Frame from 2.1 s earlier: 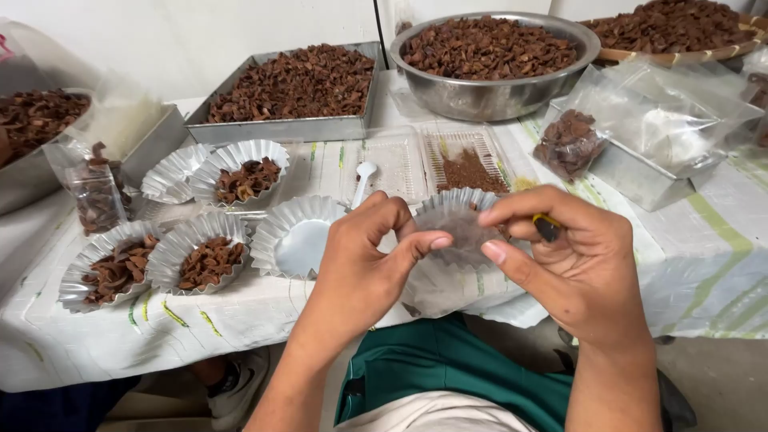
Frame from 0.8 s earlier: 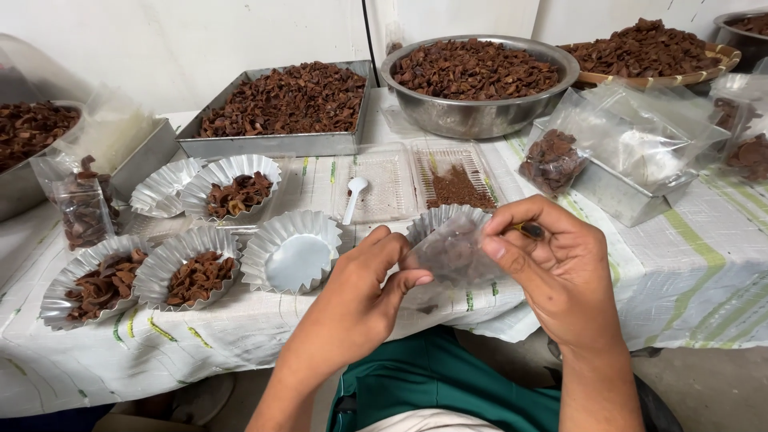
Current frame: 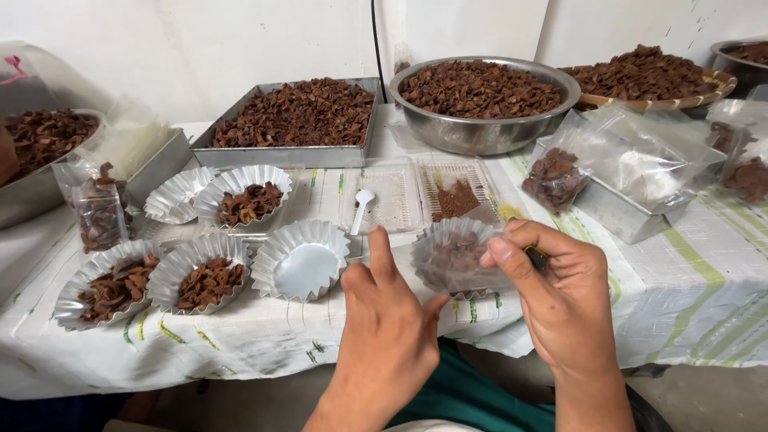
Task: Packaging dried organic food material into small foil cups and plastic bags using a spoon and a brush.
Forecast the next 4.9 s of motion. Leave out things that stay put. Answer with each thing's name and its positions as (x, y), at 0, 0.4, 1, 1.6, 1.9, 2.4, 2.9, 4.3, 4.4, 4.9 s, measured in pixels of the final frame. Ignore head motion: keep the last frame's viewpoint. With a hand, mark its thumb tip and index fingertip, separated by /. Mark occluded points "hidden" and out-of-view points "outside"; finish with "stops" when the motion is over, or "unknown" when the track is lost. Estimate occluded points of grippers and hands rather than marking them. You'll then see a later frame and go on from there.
small clear plastic bag: (456, 258) (439, 260) (431, 264) (445, 262) (444, 269) (443, 271) (447, 265) (383, 279) (375, 282) (376, 281)
small yellow brush: (523, 236) (528, 236) (525, 243) (505, 241) (490, 231) (484, 232) (484, 231) (400, 179) (395, 186) (393, 188)
left hand: (437, 297)/(377, 233) (394, 279)/(404, 279) (376, 267)/(401, 291) (430, 312)/(334, 232) (453, 330)/(396, 220) (453, 319)/(392, 218) (456, 315)/(404, 223) (401, 319)/(339, 255) (388, 325)/(330, 260) (392, 319)/(335, 258)
right hand: (495, 243)/(489, 255) (518, 236)/(505, 233) (508, 263)/(496, 246) (477, 258)/(462, 249) (471, 249)/(453, 257) (464, 250)/(449, 260) (467, 250)/(453, 260) (391, 199)/(397, 202) (388, 202)/(400, 207) (369, 220)/(356, 207)

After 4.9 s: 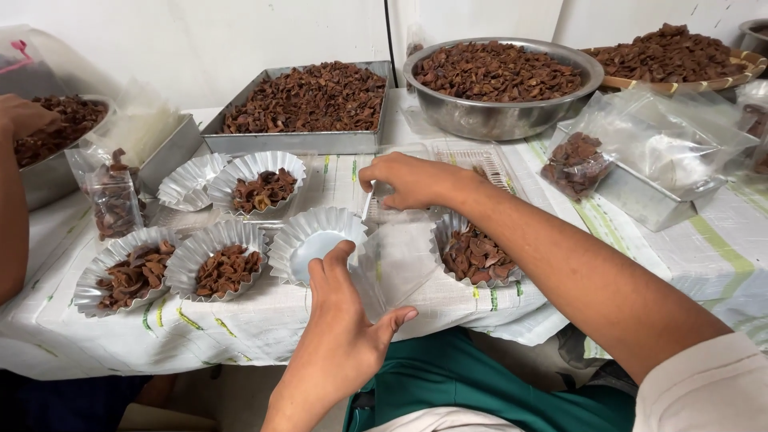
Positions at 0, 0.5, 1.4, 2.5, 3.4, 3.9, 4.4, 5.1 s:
small clear plastic bag: (394, 270) (397, 264) (428, 241) (427, 243) (432, 247) (430, 237) (428, 235) (422, 236)
white plastic spoon: (368, 199) (464, 88) (476, 185) (547, 199) (577, 184) (545, 205) (543, 217) (547, 227)
left hand: (411, 309)/(352, 247) (416, 304)/(354, 239) (453, 276)/(396, 207) (457, 277)/(405, 221) (461, 290)/(403, 221) (458, 277)/(399, 221) stops
right hand: (383, 208)/(370, 195) (446, 108)/(445, 99) (476, 182)/(453, 188) (534, 189)/(532, 212) (598, 154)/(579, 168) (532, 193)/(535, 215) (550, 189)/(547, 198) (649, 233)/(657, 192)

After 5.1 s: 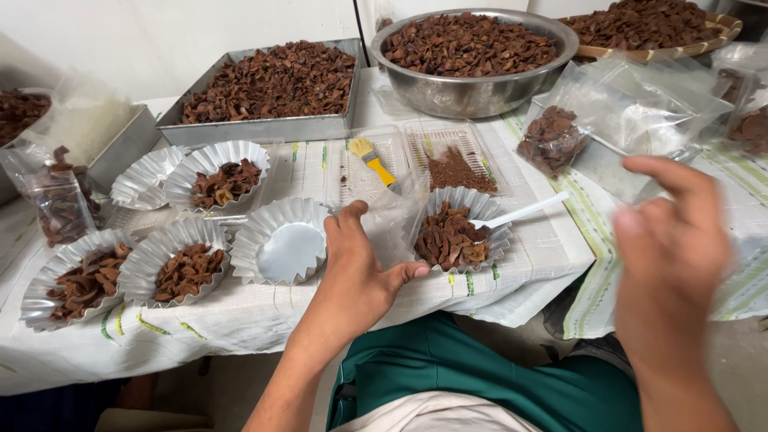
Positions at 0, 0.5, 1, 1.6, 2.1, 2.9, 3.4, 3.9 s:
small clear plastic bag: (391, 226) (400, 222) (401, 229) (404, 228) stops
white plastic spoon: (514, 216) (514, 216) (515, 211) (511, 206) (507, 203) (496, 162) (482, 172) (532, 162)
left hand: (428, 265)/(367, 212) (430, 262)/(371, 209) (432, 272)/(367, 210) (433, 268)/(369, 207) (434, 273)/(368, 205) (441, 277)/(374, 205) (439, 276)/(376, 207) (432, 267)/(370, 208)
right hand: (622, 211)/(630, 167) (601, 367)/(626, 382) (552, 195)/(545, 178) (543, 178)/(518, 193) (554, 176)/(536, 186) (544, 126)/(524, 139) (517, 134)/(494, 150) (579, 140)/(551, 144)

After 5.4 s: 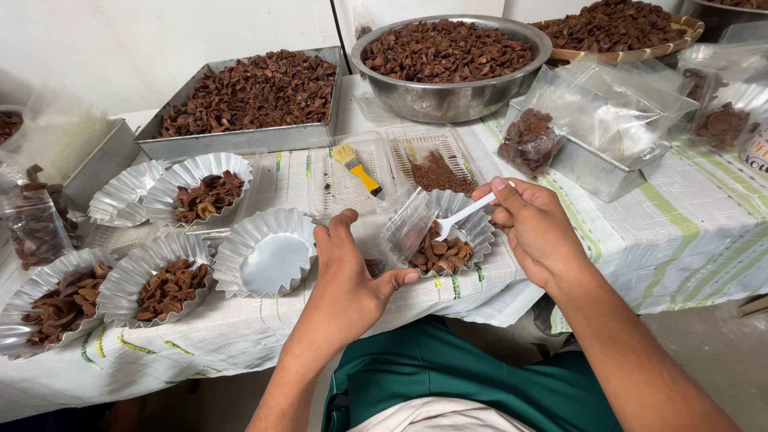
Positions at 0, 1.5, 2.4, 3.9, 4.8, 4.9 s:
white plastic spoon: (470, 209) (471, 177) (473, 197) (479, 240) (500, 165) (490, 173)
right hand: (497, 181)/(478, 194) (509, 136)/(491, 153) (468, 163)/(466, 194) (517, 217)/(495, 221) (545, 137)/(534, 138) (531, 145)/(518, 148)

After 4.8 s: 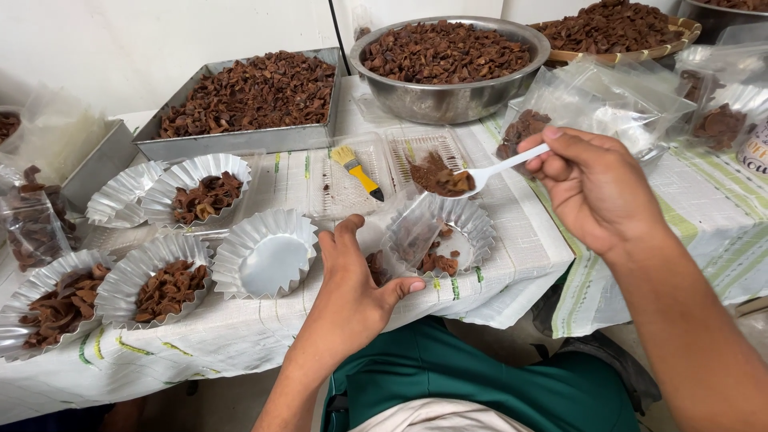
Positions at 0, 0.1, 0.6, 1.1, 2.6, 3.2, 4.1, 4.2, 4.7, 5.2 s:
white plastic spoon: (498, 167) (489, 175) (478, 186) (505, 167) (494, 202) (493, 163) (446, 198) (427, 216) (497, 198) (487, 229)
left hand: (424, 281)/(361, 219) (423, 281)/(360, 220) (422, 282)/(362, 221) (415, 274)/(357, 223) (418, 274)/(356, 219) (417, 274)/(360, 225) (417, 275)/(361, 226) (417, 275)/(362, 226) (415, 271)/(369, 240) (417, 273)/(358, 227)
right hand: (544, 139)/(533, 140) (529, 147)/(517, 150) (515, 150)/(494, 161) (552, 144)/(526, 146) (530, 174)/(516, 180) (533, 129)/(514, 137) (468, 168)/(452, 185) (451, 196)/(429, 207) (527, 179)/(508, 187) (524, 208)/(500, 215)

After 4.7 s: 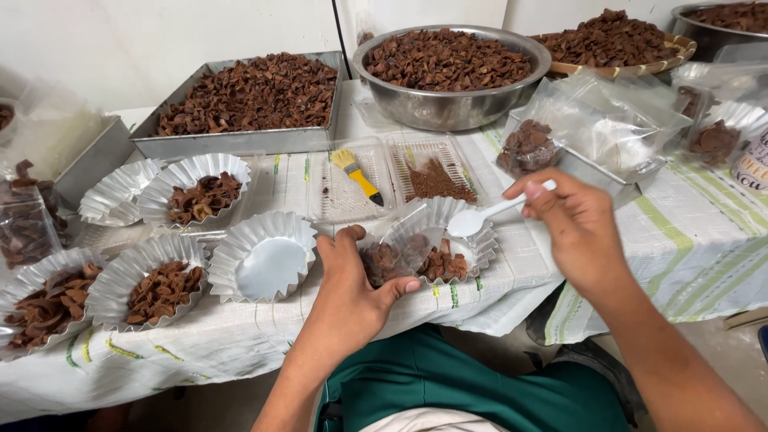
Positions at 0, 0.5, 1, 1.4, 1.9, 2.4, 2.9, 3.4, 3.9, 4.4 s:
white plastic spoon: (499, 206) (488, 237) (480, 248) (473, 244) (486, 229) (508, 178) (479, 192) (470, 201) (433, 195) (470, 218)
left hand: (416, 278)/(370, 245) (418, 280)/(360, 232) (417, 281)/(358, 232) (419, 281)/(360, 232) (417, 281)/(358, 231) (417, 279)/(368, 233) (416, 278)/(365, 240) (417, 280)/(358, 230) (413, 276)/(363, 244) (417, 277)/(367, 253)
right hand: (530, 188)/(511, 196) (526, 217)/(502, 224) (512, 231)/(492, 233) (509, 223)/(488, 226) (532, 208)/(510, 208) (556, 150)/(535, 161) (522, 161)/(507, 173) (503, 173)/(485, 178) (459, 173)/(437, 180) (500, 207)/(479, 211)

